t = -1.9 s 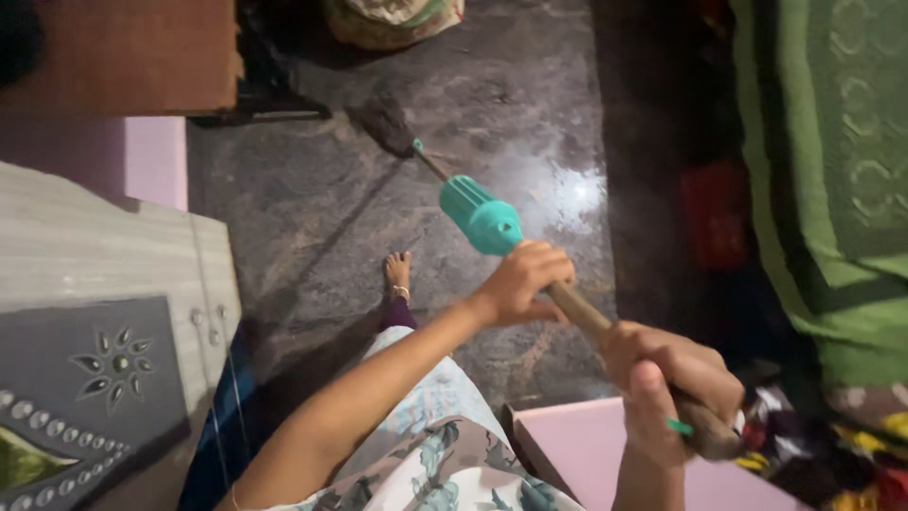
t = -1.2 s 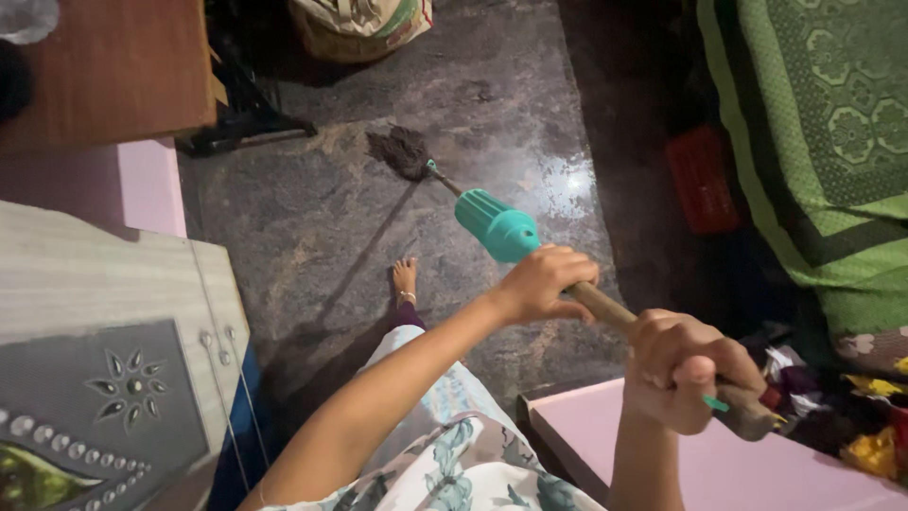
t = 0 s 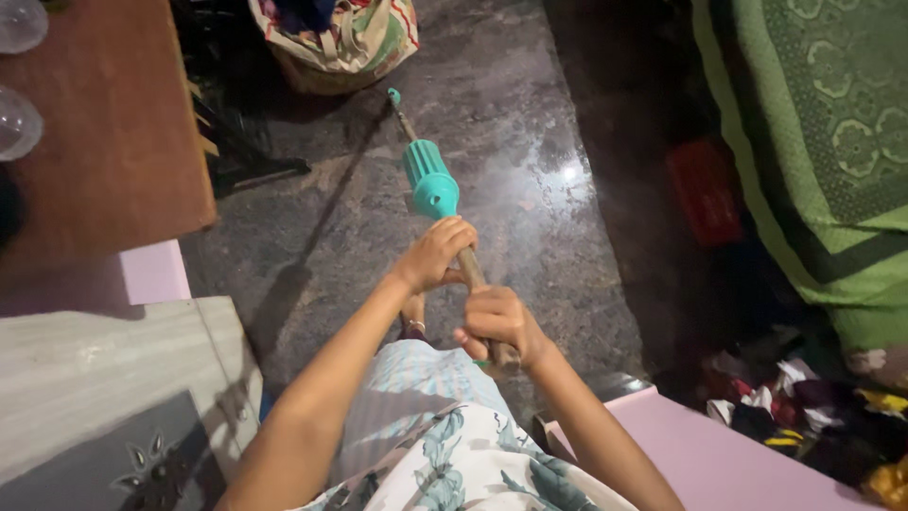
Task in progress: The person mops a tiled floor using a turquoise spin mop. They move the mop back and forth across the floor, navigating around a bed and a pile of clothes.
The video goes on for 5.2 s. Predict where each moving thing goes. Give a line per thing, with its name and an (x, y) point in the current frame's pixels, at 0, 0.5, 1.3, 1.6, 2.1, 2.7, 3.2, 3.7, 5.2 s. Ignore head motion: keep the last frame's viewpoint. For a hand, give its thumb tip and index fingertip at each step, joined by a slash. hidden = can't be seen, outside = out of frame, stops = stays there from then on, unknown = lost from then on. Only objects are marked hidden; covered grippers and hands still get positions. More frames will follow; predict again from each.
turquoise spin mop: (431, 182) (507, 334) (529, 345) (510, 257) (476, 68) (485, 140) (498, 332) (508, 267) (532, 203)
left hand: (476, 280)/(472, 245) (556, 418)/(540, 377) (550, 423)/(539, 400) (532, 350)/(521, 327) (483, 171)/(479, 151) (494, 233)/(475, 231) (516, 392)/(481, 382) (511, 341)/(483, 328) (504, 314)/(481, 293)
right hand: (458, 329)/(490, 335) outside outside (493, 435)/(530, 454) (429, 192)/(450, 195) (409, 289)/(431, 299) outside (395, 473)/(438, 492) (386, 317)/(406, 352)

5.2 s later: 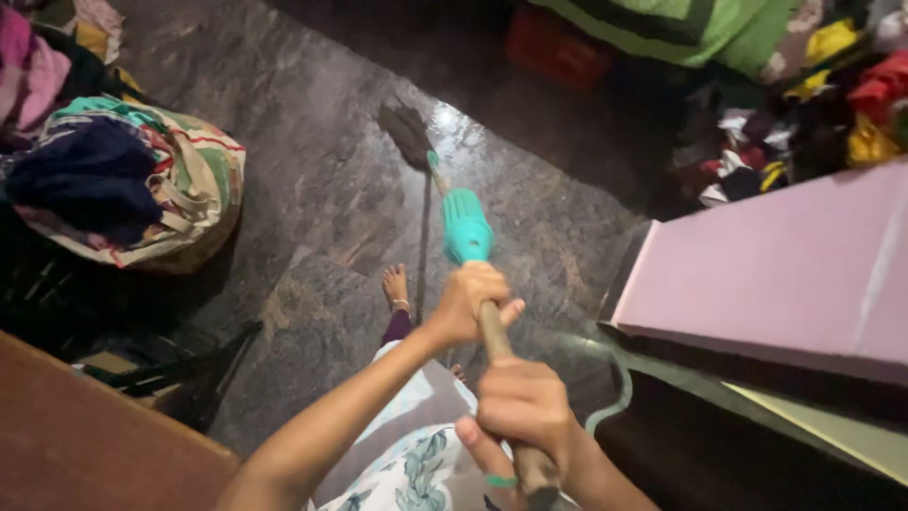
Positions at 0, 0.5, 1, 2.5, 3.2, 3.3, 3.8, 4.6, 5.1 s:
turquoise spin mop: (467, 227) (533, 324) (494, 195) (522, 306) (561, 330) (563, 307) (580, 169) (646, 291) (666, 410)
left hand: (519, 309)/(490, 310) (565, 380)/(538, 380) (523, 282)/(500, 280) (538, 390)/(511, 373) (561, 396)/(538, 380) (560, 378)/(535, 361) (567, 254)/(540, 240) (649, 346)/(627, 338) (687, 443)/(656, 439)
right hand: (466, 427)/(503, 436) outside (450, 347)/(485, 366) (433, 478)/outside (508, 462)/(524, 487) (495, 430)/(516, 462) (474, 240)/(503, 269) (604, 416)/(639, 439) outside

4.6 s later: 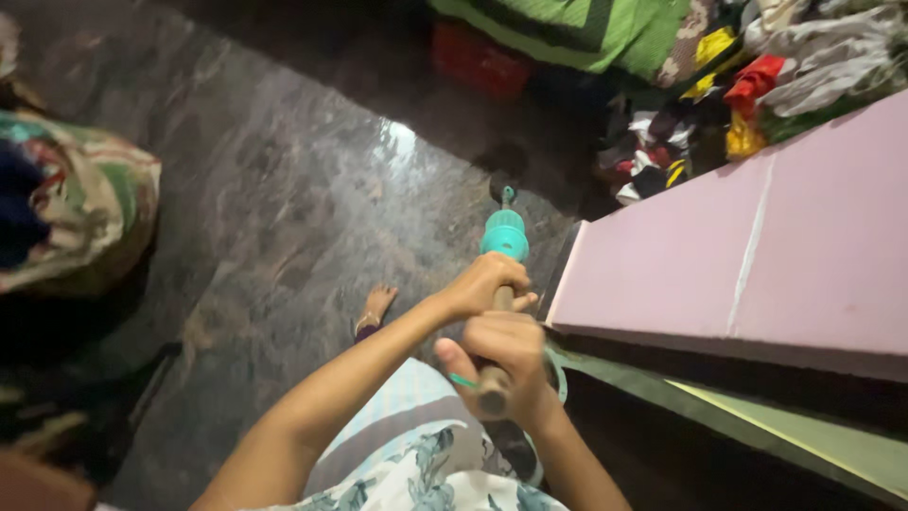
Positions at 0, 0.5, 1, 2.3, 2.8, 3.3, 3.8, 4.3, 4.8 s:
turquoise spin mop: (504, 237) (513, 340) (411, 265) (50, 60) outside outside outside outside outside
left hand: (530, 300)/(511, 295) (560, 382)/(533, 383) (475, 333)/(483, 317) (211, 81)/(203, 106) (125, 60)/(118, 77) (6, 6)/outside outside outside/(46, 9) outside
right hand: (443, 344)/(479, 364) outside (374, 424)/(428, 407) (147, 78)/(190, 51) (22, 26)/(64, 3) outside outside outside outside

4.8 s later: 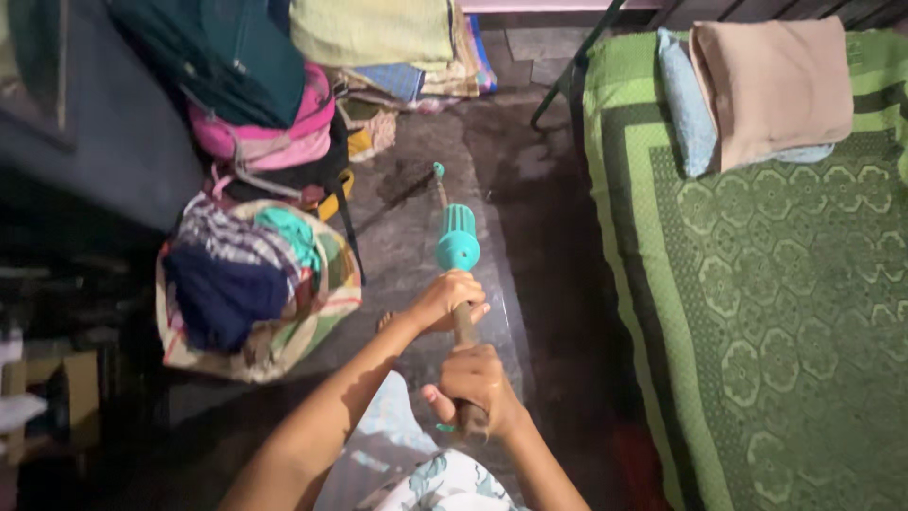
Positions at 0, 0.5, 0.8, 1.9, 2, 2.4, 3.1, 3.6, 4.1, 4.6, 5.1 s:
turquoise spin mop: (457, 238) (463, 143) (473, 181) (506, 313) (513, 288) (524, 158) (522, 98) (510, 236) (493, 374) (541, 269) (574, 157)
left hand: (485, 310)/(469, 310) (484, 222)/(467, 221) (503, 263)/(486, 261) (514, 378)/(490, 372) (522, 357)/(498, 350) (526, 248)/(506, 243) (517, 188)/(501, 182) (511, 328)/(492, 316) (486, 449)/(461, 430) (518, 353)/(495, 339) (550, 241)/(536, 230)
right hand: (426, 386)/(463, 397) (425, 258)/(456, 265) (450, 305)/(488, 317) (448, 499)/outside (463, 459)/(512, 475) (469, 269)/(507, 288) (454, 171)/(476, 182) (442, 375)/(481, 407) outside (424, 378)/(460, 414) (483, 225)/(510, 246)

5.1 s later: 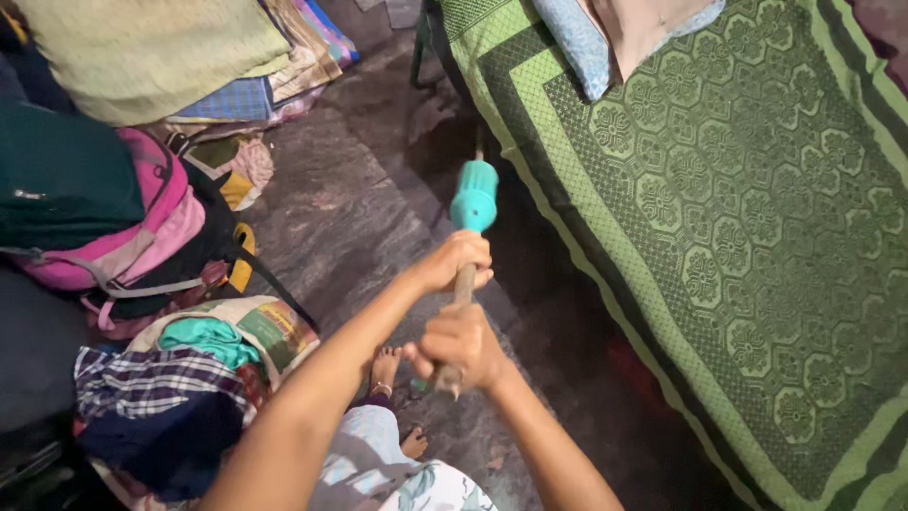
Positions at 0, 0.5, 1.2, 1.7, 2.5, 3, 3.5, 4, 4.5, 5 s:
turquoise spin mop: (475, 197) (484, 273) outside (543, 495) (551, 382) outside outside outside (556, 377) outside
left hand: (488, 277)/(470, 272) (498, 344)/(478, 338) outside outside (538, 432)/(523, 424) outside outside outside (559, 445)/(543, 439) outside
right hand: (409, 344)/(446, 357) (416, 451)/(448, 457) outside outside outside outside outside outside outside outside

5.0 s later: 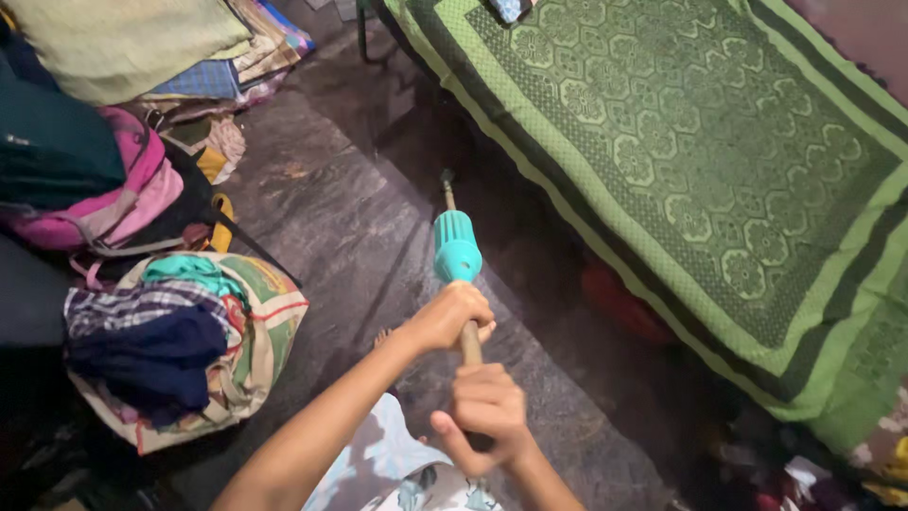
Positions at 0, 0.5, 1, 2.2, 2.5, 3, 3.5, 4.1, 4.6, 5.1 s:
turquoise spin mop: (455, 247) (446, 447) (417, 353) (346, 239) (420, 368) (433, 393) (312, 255) (251, 195) (408, 369) (480, 430)
left hand: (488, 330)/(472, 328) outside/(499, 497) (485, 410)/(472, 407) (438, 296)/(428, 297) (529, 410)/(533, 399) (536, 408)/(539, 405) (422, 298)/(418, 302) (362, 238)/(358, 242) (528, 383)/(526, 377) (588, 440)/(588, 441)
right hand: (437, 413)/(473, 429) outside outside (409, 364)/(447, 375) outside outside (435, 356)/(458, 363) (335, 256)/(366, 276) (628, 473)/(646, 503) outside

